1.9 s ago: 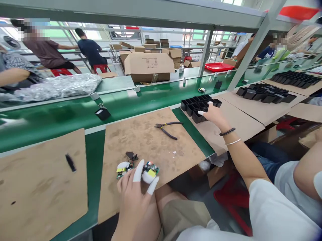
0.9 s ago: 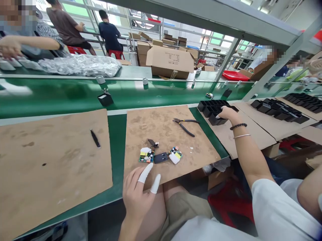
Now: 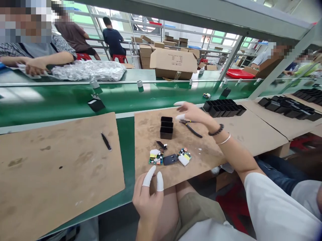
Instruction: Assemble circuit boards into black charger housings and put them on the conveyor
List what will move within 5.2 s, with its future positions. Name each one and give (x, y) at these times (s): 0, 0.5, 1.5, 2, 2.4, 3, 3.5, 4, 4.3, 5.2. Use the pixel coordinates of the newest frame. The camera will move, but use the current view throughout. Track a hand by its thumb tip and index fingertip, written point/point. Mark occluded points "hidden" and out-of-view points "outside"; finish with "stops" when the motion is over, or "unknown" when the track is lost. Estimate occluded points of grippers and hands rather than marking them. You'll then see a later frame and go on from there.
black charger housing: (166, 133) (166, 133) (166, 133) (166, 133) (184, 154) (181, 159) (185, 161) (179, 159) (181, 161) (185, 164)
circuit board with plug cap: (184, 157) (184, 157) (184, 157) (192, 152) (201, 151) (208, 145) (213, 162) (200, 154) (194, 162) (197, 165)
left hand: (156, 173)/(156, 166) (157, 172)/(156, 167) (158, 174)/(159, 167) (160, 143)/(159, 131) (172, 154)/(179, 153) (188, 168)/(178, 148) (194, 167)/(182, 149) (187, 171)/(174, 148) (182, 169)/(181, 148) (184, 171)/(187, 150)

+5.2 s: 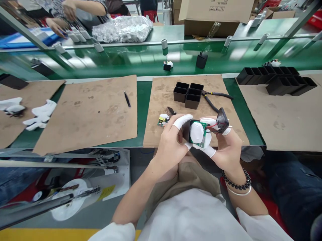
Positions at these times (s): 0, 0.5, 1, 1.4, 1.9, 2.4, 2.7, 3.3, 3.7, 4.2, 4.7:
black charger housing: (187, 131) (187, 132) (187, 133) (187, 131) (188, 132) (200, 128) (200, 127) (201, 131) (204, 134) (198, 131) (198, 132)
circuit board with plug cap: (198, 133) (196, 135) (195, 136) (191, 130) (194, 132) (205, 128) (205, 126) (209, 129) (212, 134) (203, 129) (203, 132)
circuit board with plug cap: (168, 65) (168, 65) (168, 65) (168, 65) (168, 65) (161, 82) (159, 88) stops
left hand: (185, 138)/(192, 118) (183, 138)/(192, 119) (183, 141)/(191, 122) (193, 142)/(188, 122) (144, 69)/(137, 66) unknown
right hand: (195, 140)/(199, 127) (198, 141)/(199, 128) (199, 141)/(196, 129) (186, 141)/(190, 119) (184, 140)/(188, 124) (195, 135)/(201, 118) (213, 123)/(221, 102) (226, 118)/(216, 114) (223, 120)/(215, 119) (212, 131)/(210, 127) (207, 131)/(207, 132)

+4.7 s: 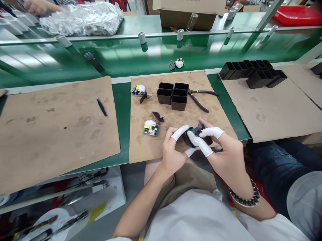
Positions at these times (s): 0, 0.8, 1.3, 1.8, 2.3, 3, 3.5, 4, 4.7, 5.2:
black charger housing: (189, 137) (189, 134) (191, 138) (194, 140) (192, 140) (192, 141) (193, 143) (192, 143) (191, 139) (190, 137)
circuit board with plug cap: (194, 137) (193, 133) (195, 137) (213, 138) (199, 139) (198, 140) (199, 143) (199, 143) (198, 136) (196, 136)
circuit board with plug cap: (179, 64) (179, 64) (179, 64) (179, 64) (179, 64) (179, 64) (179, 64) (179, 64) (179, 64) (73, 67)
left hand: (195, 143)/(189, 126) (193, 142)/(189, 124) (195, 149)/(193, 127) (197, 150)/(194, 128) (197, 148)/(195, 128) (197, 149)/(196, 130) (194, 149)/(197, 130) (194, 149)/(197, 131) (197, 151)/(196, 129) (79, 62)/(70, 59)
right hand: (199, 137)/(199, 138) (196, 140)/(195, 133) (194, 149)/(199, 129) (207, 148)/(214, 132) (198, 152)/(204, 136) (199, 153)/(204, 136) (200, 155)/(205, 140) (198, 154)/(203, 138) (197, 148)/(197, 133) unknown

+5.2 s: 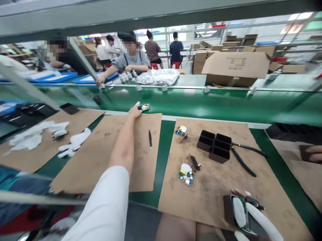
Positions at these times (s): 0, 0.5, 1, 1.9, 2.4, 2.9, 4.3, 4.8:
black charger housing: (234, 209) (233, 207) (237, 212) (235, 211) (240, 208) (239, 201) (236, 231) (239, 240)
circuit board with plug cap: (242, 210) (240, 207) (242, 213) (241, 211) (244, 206) (241, 197) hidden hidden
circuit board with plug cap: (145, 108) (171, 136) stops
left hand: (148, 104)/(144, 101) (167, 140)/(165, 139) (251, 234)/(239, 188) (245, 229)/(239, 190) (236, 223)/(237, 190) (212, 219)/(211, 195) outside/(231, 209) outside/(235, 232)

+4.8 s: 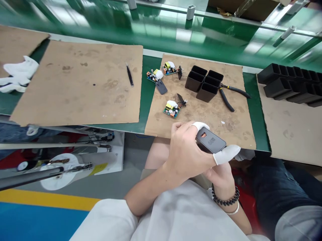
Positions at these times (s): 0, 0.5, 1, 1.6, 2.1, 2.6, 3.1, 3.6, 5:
black charger housing: (210, 141) (218, 145) (221, 142) (220, 130) (214, 126) (209, 127) (235, 113) (223, 140) (228, 118)
circuit board with plug cap: hidden hidden (213, 143) (213, 132) (209, 128) (201, 130) (224, 118) hidden hidden
left hand: (237, 148)/(209, 137) (224, 160)/(213, 133) (208, 150)/(209, 130) (207, 136)/(214, 124) (203, 134)/(206, 121) (202, 135)/(206, 124) (187, 136)/(190, 117) (206, 149)/(215, 126) (230, 134)/(211, 107)
right hand: (210, 142)/(198, 145) (224, 136)/(216, 138) (220, 143)/(215, 129) (214, 134)/(216, 121) (204, 134)/(210, 125) (204, 135)/(204, 126) (222, 129)/(226, 121) (213, 137)/(216, 132) (218, 119)/(202, 120)

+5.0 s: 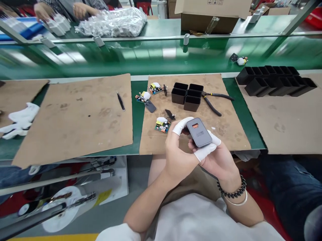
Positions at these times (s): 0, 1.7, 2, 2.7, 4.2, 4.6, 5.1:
black charger housing: (199, 133) (165, 57) stops
black charger housing: hidden (192, 102) (192, 102) (187, 130) (188, 154) (187, 156) (186, 157)
circuit board with plug cap: (241, 61) (220, 52) (217, 111) (222, 126) (201, 196) (195, 193) (190, 184)
left hand: (214, 142)/(193, 119) (191, 141)/(197, 136) (188, 131)/(191, 119) (189, 130)/(190, 135) (197, 170)/(199, 139) (194, 170)/(200, 142) (187, 169)/(199, 145)
right hand: (202, 129)/(189, 132) (221, 59)/(222, 51) (232, 114)/(211, 109) (228, 127)/(216, 123) (197, 190)/(201, 148) (195, 191)/(197, 152) (193, 181)/(195, 150)

